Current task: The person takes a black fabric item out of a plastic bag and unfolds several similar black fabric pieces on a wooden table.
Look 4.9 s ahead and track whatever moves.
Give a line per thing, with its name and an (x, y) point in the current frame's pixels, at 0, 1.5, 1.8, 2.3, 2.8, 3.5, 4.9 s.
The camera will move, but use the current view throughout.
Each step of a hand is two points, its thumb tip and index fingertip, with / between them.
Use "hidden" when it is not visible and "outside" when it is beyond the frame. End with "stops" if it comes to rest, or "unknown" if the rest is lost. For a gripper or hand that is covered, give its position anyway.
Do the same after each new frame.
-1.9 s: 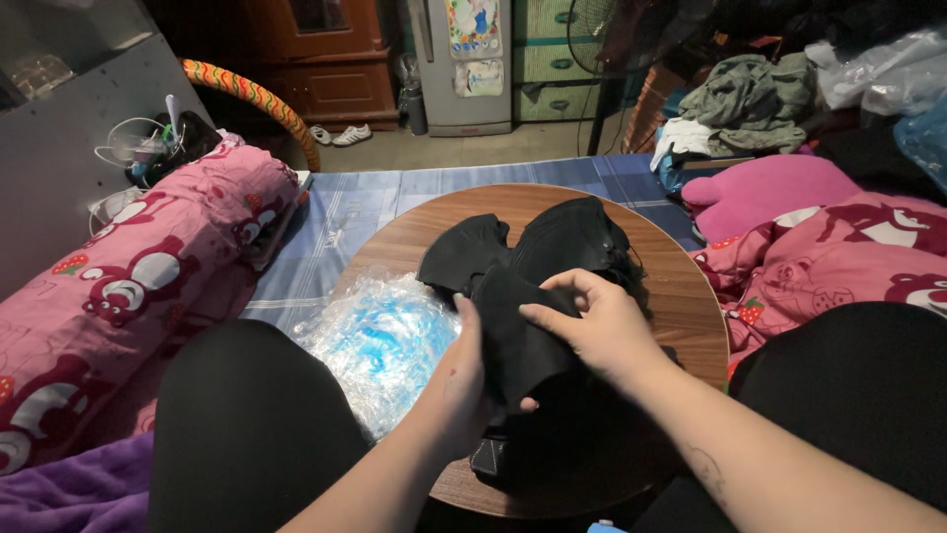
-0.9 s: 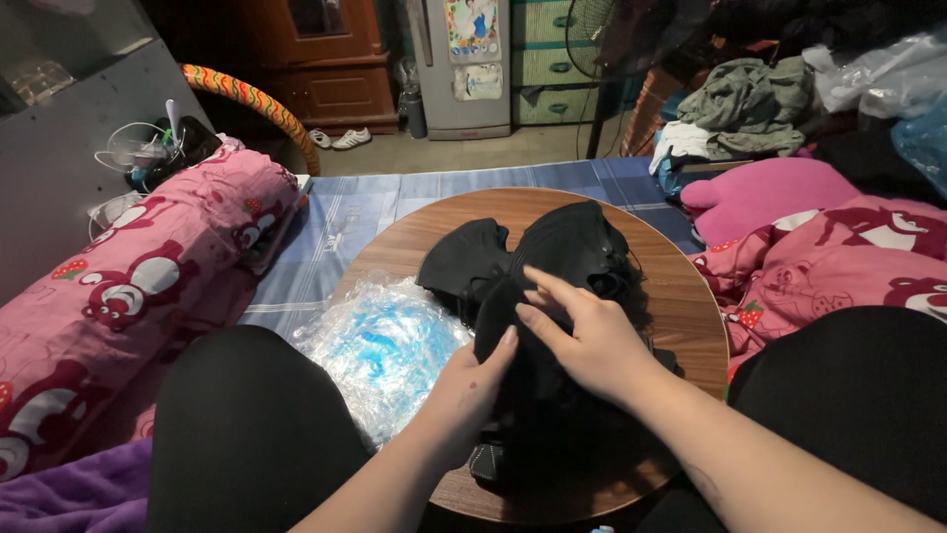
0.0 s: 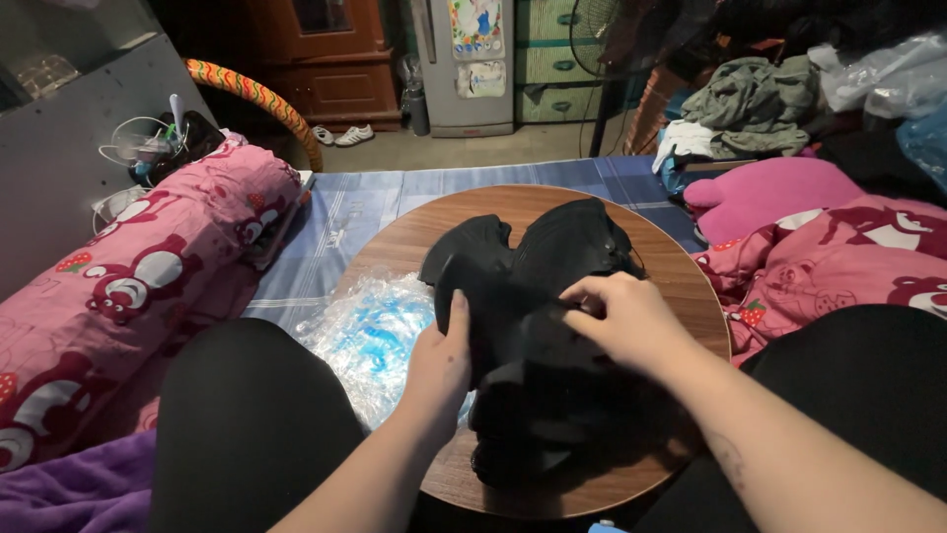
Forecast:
stack of black fabric masks: (491, 318) (488, 327) (488, 327) (488, 327) (489, 326) (490, 329) (487, 340)
black fabric mask: (565, 348) (577, 327) (577, 324) (583, 301) (578, 272) (572, 262) (532, 319)
left hand: (462, 293)/(492, 323) (459, 299)/(491, 342) (459, 301)/(483, 353) (459, 300)/(491, 342) (462, 302)/(488, 350) (464, 304)/(488, 359) (453, 295)/(527, 310)
right hand: (560, 319)/(560, 303) (592, 323)/(607, 311) (593, 315)/(609, 316) (606, 279)/(617, 276) (609, 255)/(608, 250) (599, 250)/(605, 245) (545, 291)/(552, 289)

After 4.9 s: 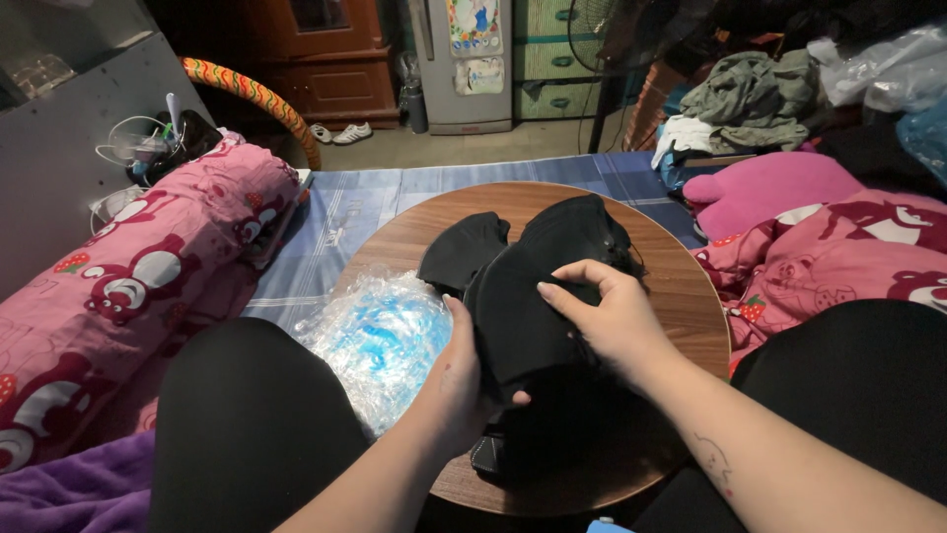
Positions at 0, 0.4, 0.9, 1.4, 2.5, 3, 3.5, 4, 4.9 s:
stack of black fabric masks: (485, 338) (501, 338) (515, 336) (515, 343) (520, 346) (501, 316) (459, 309) (474, 318) (475, 322)
black fabric mask: hidden hidden hidden hidden hidden hidden (566, 327) (570, 320) (581, 305)
left hand: (450, 293)/(525, 307) (457, 292)/(529, 306) (514, 314)/(524, 338) (526, 327)/(530, 351) (514, 345)/(516, 354) (472, 286)/(493, 336) (422, 282)/(457, 329) (441, 286)/(474, 328) (439, 294)/(479, 322)
right hand: (543, 289)/(550, 286) (532, 305)/(539, 296) (530, 307)/(536, 295) (519, 321)/(518, 282) (502, 319)/(509, 291) (542, 323)/(542, 304) (558, 345)/(576, 303) (565, 339)/(585, 293) (598, 275)/(600, 271)

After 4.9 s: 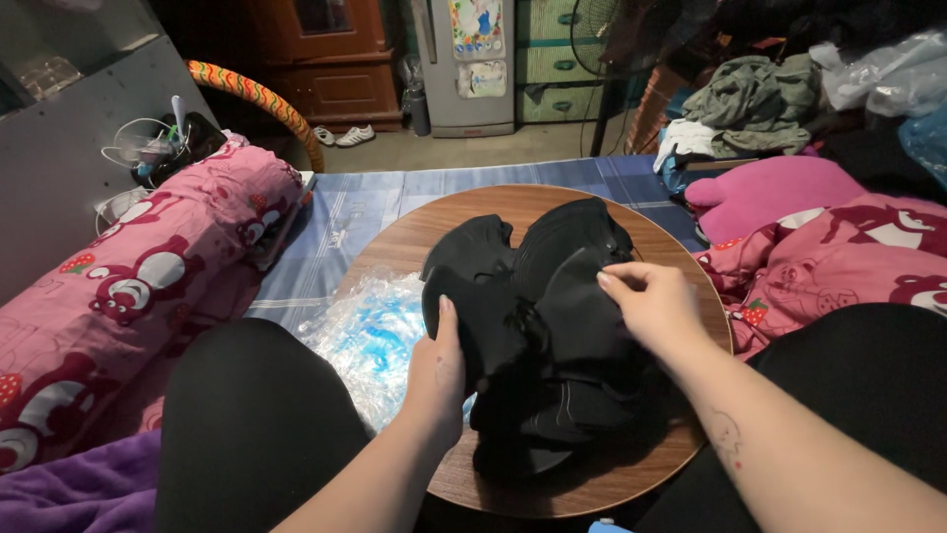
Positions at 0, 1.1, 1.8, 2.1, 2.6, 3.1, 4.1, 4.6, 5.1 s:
stack of black fabric masks: (479, 324) (493, 348) (524, 339) (517, 343) (513, 351) (484, 320) (489, 324) stops
black fabric mask: (584, 308) (529, 332) (531, 336) hidden hidden hidden hidden hidden hidden
black fabric mask: hidden hidden hidden hidden hidden hidden (571, 328) (579, 326) (584, 303)
left hand: (444, 297)/(484, 325) (454, 298)/(531, 309) (518, 319)/(530, 343) (528, 329)/(532, 356) (520, 322)/(535, 369) (447, 288)/(490, 331) (455, 294)/(487, 350) (464, 297)/(481, 356) (471, 298)/(481, 354)
right hand: (602, 278)/(604, 274) (535, 304)/(539, 305) (541, 294)/(538, 285) (530, 313)/(525, 288) (507, 335)/(497, 297) (556, 327)/(552, 312) (559, 362)/(593, 308) (574, 319)/(598, 311) (596, 286)/(606, 284)

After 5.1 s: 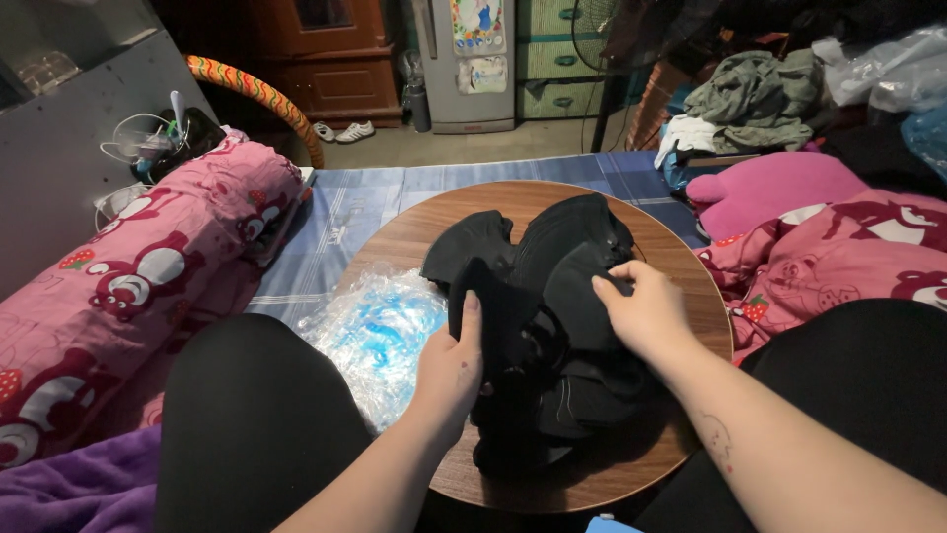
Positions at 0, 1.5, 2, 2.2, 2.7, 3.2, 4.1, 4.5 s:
stack of black fabric masks: (496, 317) (483, 331) (508, 334) (517, 332) (520, 338) (517, 347) (492, 313) (480, 309)
black fabric mask: (584, 299) (529, 320) (526, 328) (525, 329) hidden hidden hidden hidden
left hand: (471, 294)/(481, 349) (453, 294)/(523, 305) (456, 291)/(531, 307) (509, 304)/(534, 331) (530, 327)/(535, 344) (538, 337)/(535, 364) (455, 280)/(489, 333) (447, 285)/(467, 343)
right hand: (597, 282)/(606, 280) (534, 296)/(541, 304) (529, 302)/(537, 309) (526, 305)/(537, 310) (528, 302)/(526, 282) (509, 317)/(495, 286) (562, 318)/(558, 297) (635, 208)/(630, 199)

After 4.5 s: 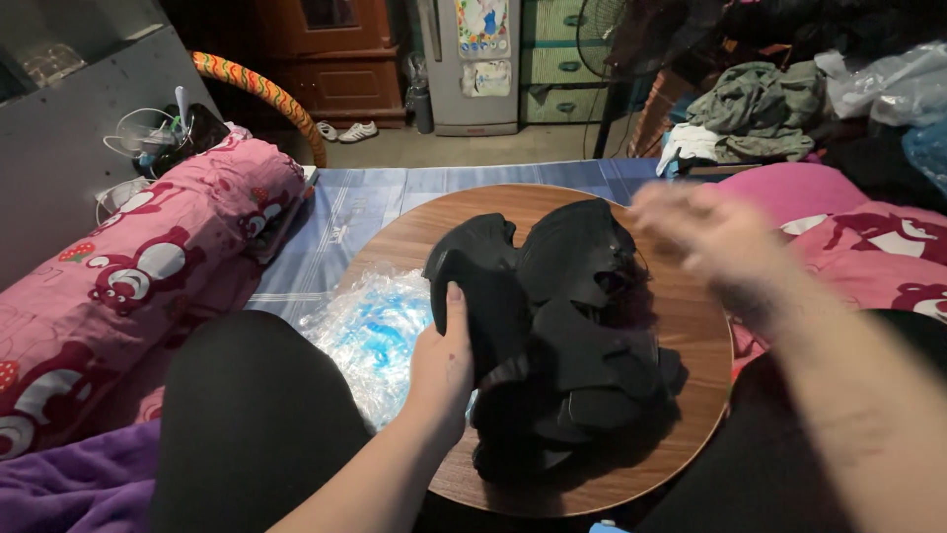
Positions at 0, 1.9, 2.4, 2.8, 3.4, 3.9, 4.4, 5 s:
stack of black fabric masks: (484, 311) (492, 313) (486, 318) (489, 320) (488, 323) (487, 324) (487, 328) (490, 340)
black fabric mask: (580, 343) (580, 343) (580, 343) (580, 343) (580, 336) (582, 336) (598, 287) (548, 340)
left hand: (452, 286)/(470, 345) (458, 287)/(469, 349) (453, 290)/(491, 337) (456, 292)/(486, 354) (454, 296)/(484, 353) (452, 294)/(482, 353) (452, 296)/(498, 325) (459, 294)/(532, 320)

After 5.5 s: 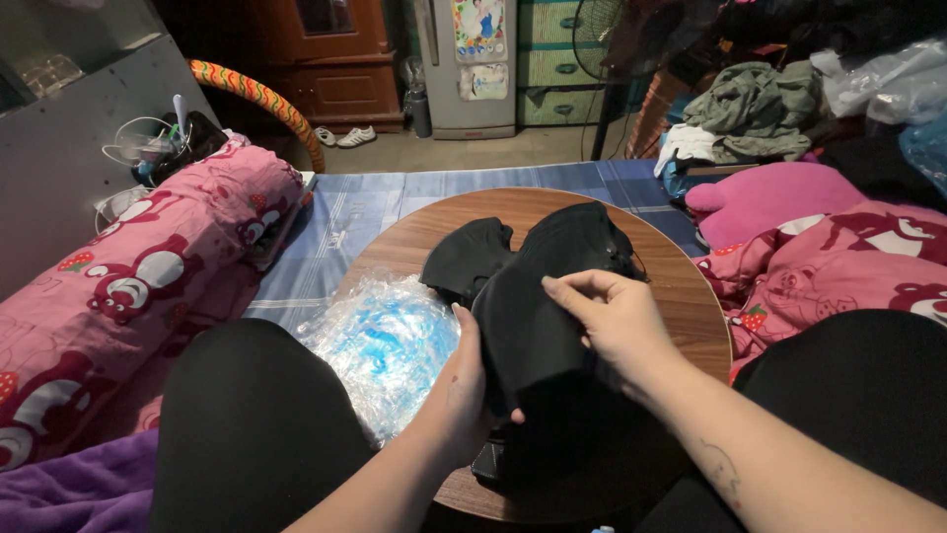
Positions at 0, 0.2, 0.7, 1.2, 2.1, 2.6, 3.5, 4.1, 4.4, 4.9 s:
stack of black fabric masks: (488, 346) (497, 345) (517, 343) (519, 344) (511, 334) (463, 319) (476, 323) (484, 331) (483, 334) (487, 338)
black fabric mask: (533, 326) (531, 334) (521, 344) hidden hidden hidden hidden hidden hidden hidden
black fabric mask: hidden hidden hidden hidden hidden (578, 373) (591, 363) (575, 311) (549, 319) (543, 321)
left hand: (459, 301)/(529, 321) (454, 301)/(528, 317) (517, 318)/(535, 340) (508, 312)/(527, 352) (503, 313)/(510, 356) (441, 292)/(466, 339) (459, 300)/(468, 356) (466, 305)/(502, 332) (494, 310)/(522, 346) (507, 323)/(525, 359)
right hand: (545, 286)/(548, 294) (532, 300)/(538, 308) (532, 302)/(538, 298) (540, 290)/(526, 298) (522, 331)/(530, 276) (542, 354)/(557, 316) (566, 319)/(581, 316) (581, 263)/(587, 268) (552, 277)/(561, 284) (568, 275)/(567, 263)

